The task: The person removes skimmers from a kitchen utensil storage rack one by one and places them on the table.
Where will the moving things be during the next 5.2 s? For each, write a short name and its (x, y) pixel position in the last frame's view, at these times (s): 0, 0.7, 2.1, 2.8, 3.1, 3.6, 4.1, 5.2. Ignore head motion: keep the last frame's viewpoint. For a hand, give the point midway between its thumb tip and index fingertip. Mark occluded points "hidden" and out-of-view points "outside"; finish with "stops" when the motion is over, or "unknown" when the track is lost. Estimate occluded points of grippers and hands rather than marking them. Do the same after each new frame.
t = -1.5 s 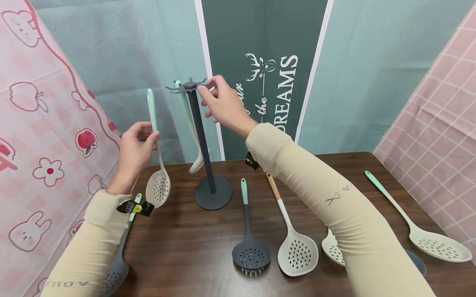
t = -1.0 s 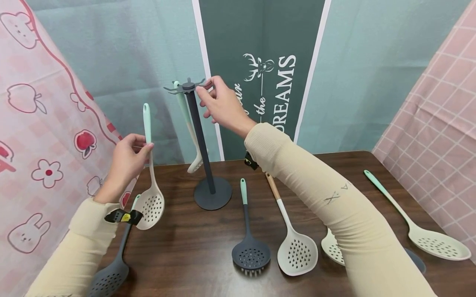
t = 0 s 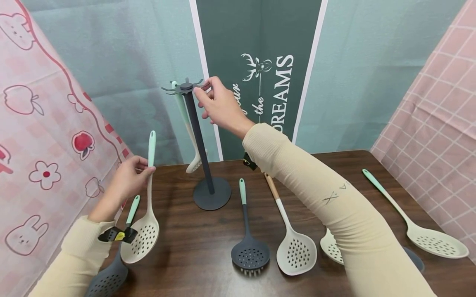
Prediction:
cream skimmer with mint handle: (150, 203) (149, 222) (153, 244) (155, 247) (157, 248) (158, 248) (157, 248) (157, 252)
left hand: (154, 168) (156, 188) (162, 216) (165, 220) stops

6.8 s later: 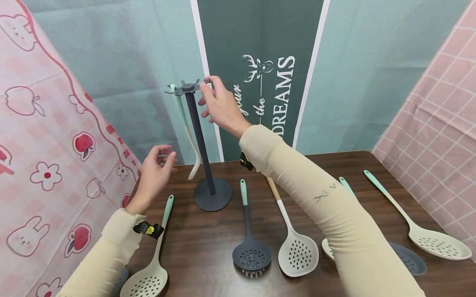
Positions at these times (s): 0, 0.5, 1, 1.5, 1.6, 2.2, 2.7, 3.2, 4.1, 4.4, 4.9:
cream skimmer with mint handle: (189, 134) (189, 134) (189, 134) (187, 140) (187, 140) (185, 142) (184, 141) (182, 140) (176, 140) (172, 140) (165, 143)
left hand: (176, 150) (186, 132) (188, 132) (189, 133) (189, 133) (187, 133) (186, 131) (183, 130) (177, 129) (171, 129) (164, 132)

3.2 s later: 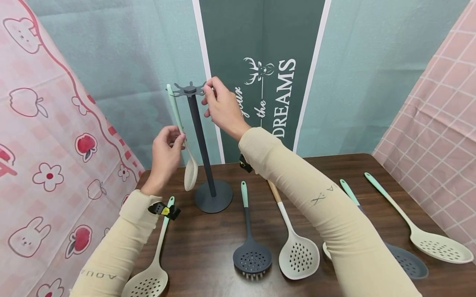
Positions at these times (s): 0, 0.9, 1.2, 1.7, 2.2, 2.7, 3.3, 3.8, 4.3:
cream skimmer with mint handle: (184, 142) (179, 141) (174, 141) (167, 144) (169, 153) (172, 171) (176, 193) (177, 208) (182, 220)
left hand: (185, 131) (179, 130) (173, 130) (166, 133) (169, 139) (172, 155) (177, 169) (181, 185) (188, 197)

